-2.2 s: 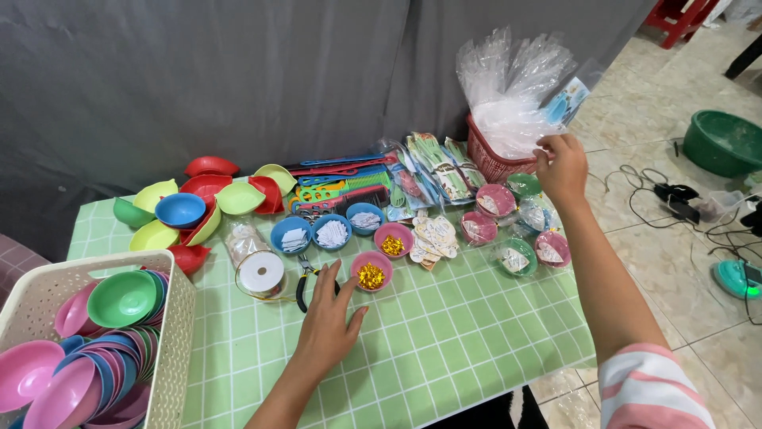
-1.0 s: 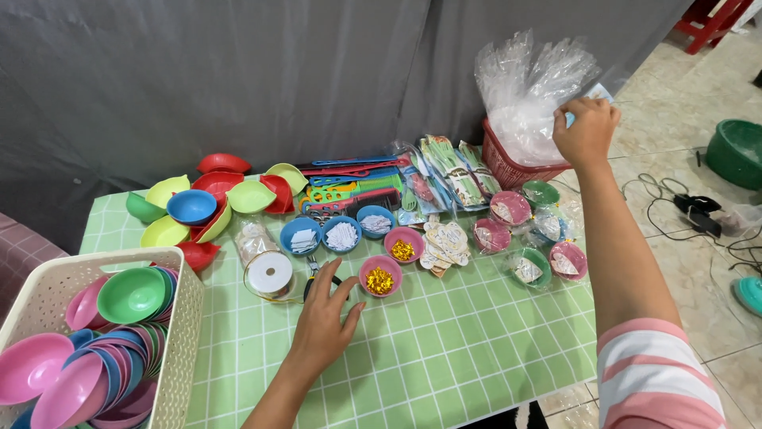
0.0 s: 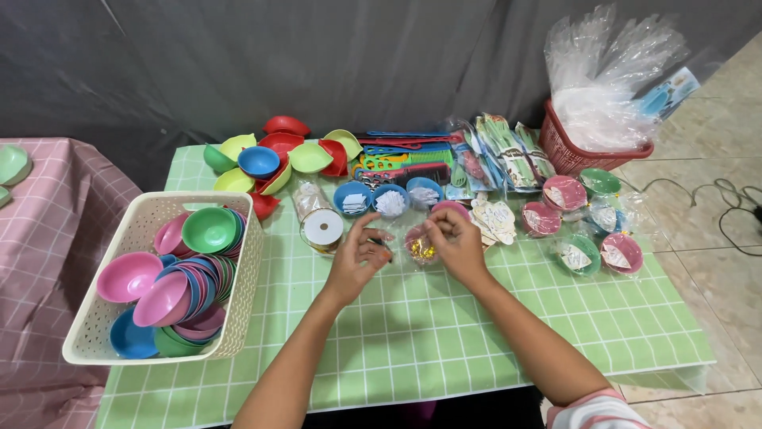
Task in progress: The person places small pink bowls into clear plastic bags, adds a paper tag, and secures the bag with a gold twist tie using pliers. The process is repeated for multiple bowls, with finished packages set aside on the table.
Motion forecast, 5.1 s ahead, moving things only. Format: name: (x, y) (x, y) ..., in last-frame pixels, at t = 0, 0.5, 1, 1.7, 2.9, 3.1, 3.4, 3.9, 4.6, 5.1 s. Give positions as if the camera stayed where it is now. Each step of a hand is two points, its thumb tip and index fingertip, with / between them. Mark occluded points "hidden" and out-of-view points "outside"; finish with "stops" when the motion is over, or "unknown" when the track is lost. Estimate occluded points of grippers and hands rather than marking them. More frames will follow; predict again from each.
clear plastic bag: (411, 244) (351, 218) (346, 221) (350, 221) (400, 268) (400, 245) (406, 246) (412, 247) (414, 305) (422, 310)
pink bowl of gold twist ties: (421, 244) (421, 244) (414, 232) (409, 223) stops
left hand: (390, 253)/(377, 215) (364, 233)/(335, 203) (355, 233)/(316, 197) (356, 240)/(324, 198) (381, 270)/(400, 241) (380, 250)/(377, 213) (385, 247)/(370, 210) (401, 261)/(378, 210) (405, 260)/(400, 253) (408, 267)/(392, 279)
right hand: (426, 224)/(424, 222) (439, 234)/(443, 233) (427, 252)/(424, 248) (449, 246)/(446, 232) (452, 245)/(446, 235) (446, 229)/(440, 219) (411, 246)/(410, 243) (424, 234)/(427, 244) (415, 258)/(410, 243) (417, 261)/(421, 263)

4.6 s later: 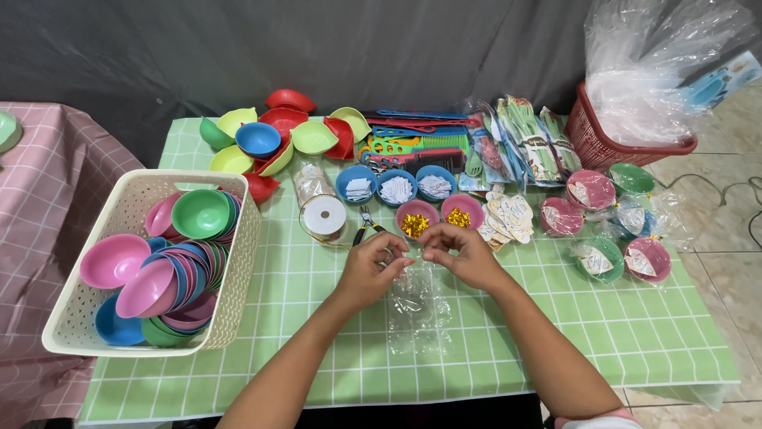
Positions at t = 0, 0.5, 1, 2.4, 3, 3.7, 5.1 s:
clear plastic bag: (418, 307) (426, 315) (412, 319) (422, 301) (457, 277) (445, 282) (423, 277)
small empty pink bowl: (145, 290) (145, 290) (145, 290) (412, 221) (426, 233) (436, 226) (425, 230)
left hand: (411, 259)/(407, 251) (414, 268)/(396, 279) (410, 265)/(398, 277) (397, 237)/(400, 236) (416, 247)/(416, 248) (430, 256)/(400, 215) (414, 241)/(406, 214)
right hand: (422, 256)/(418, 240) (424, 262)/(429, 264) (431, 263)/(435, 264) (426, 261)/(424, 258) (442, 228)/(441, 204) (452, 217)/(450, 199) (428, 242)/(435, 204)

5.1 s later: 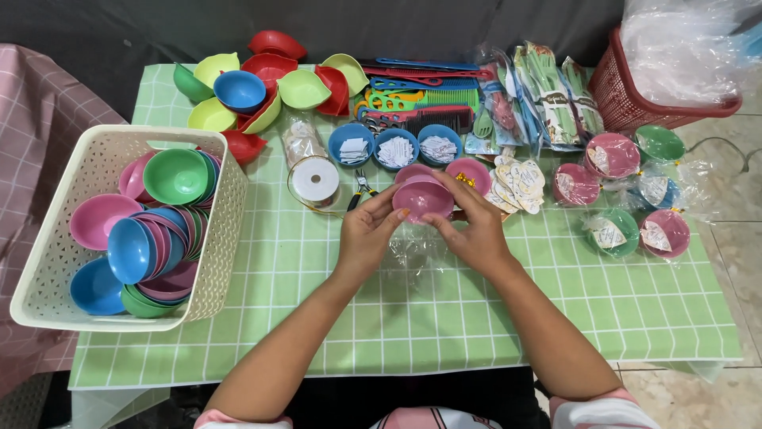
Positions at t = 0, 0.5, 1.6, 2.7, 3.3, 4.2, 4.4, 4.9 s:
clear plastic bag: (419, 250) (429, 255) (445, 261) (405, 263) (427, 250) (418, 228) (423, 234) (421, 244)
small empty pink bowl: (423, 200) (427, 213) (434, 234) (409, 241) (429, 223) (410, 225) (414, 232) (414, 241)
left hand: (411, 211)/(403, 180) (417, 215)/(413, 185) (415, 219)/(411, 215) (393, 201)/(386, 208) (444, 252)/(395, 179) (418, 252)/(408, 194) (420, 262)/(418, 201) (420, 267)/(415, 208)
right hand: (426, 213)/(435, 171) (434, 204)/(433, 184) (438, 198)/(422, 203) (426, 213)/(425, 208) (451, 188)/(450, 192) (530, 190)/(538, 167) (528, 196)/(534, 175) (522, 193)/(525, 178)

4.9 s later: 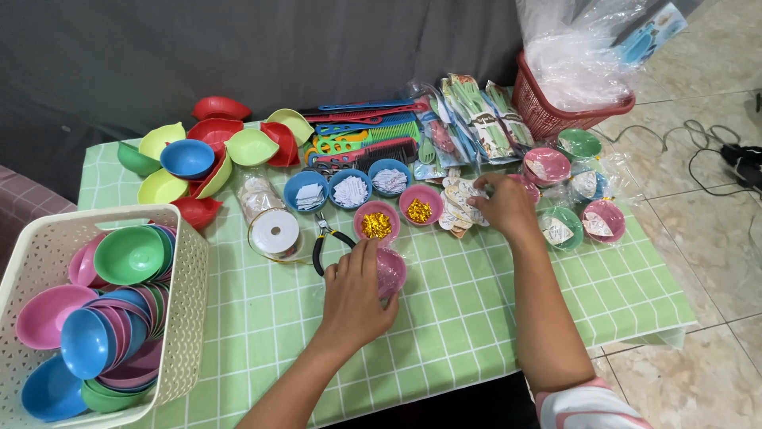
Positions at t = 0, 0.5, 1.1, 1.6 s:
clear plastic bag: (388, 273) (394, 268) (388, 257) (383, 254)
small empty pink bowl: (381, 272) (386, 267) (382, 256) (379, 253)
paper tag: (480, 193) (493, 177) (415, 211) (403, 233)
left hand: (391, 295)/(376, 240) (393, 291)/(378, 235) (391, 281)/(374, 228) (393, 274)/(369, 228)
right hand: (473, 208)/(472, 194) (490, 185)/(487, 164) (419, 211)/(426, 206) (400, 231)/(409, 222)

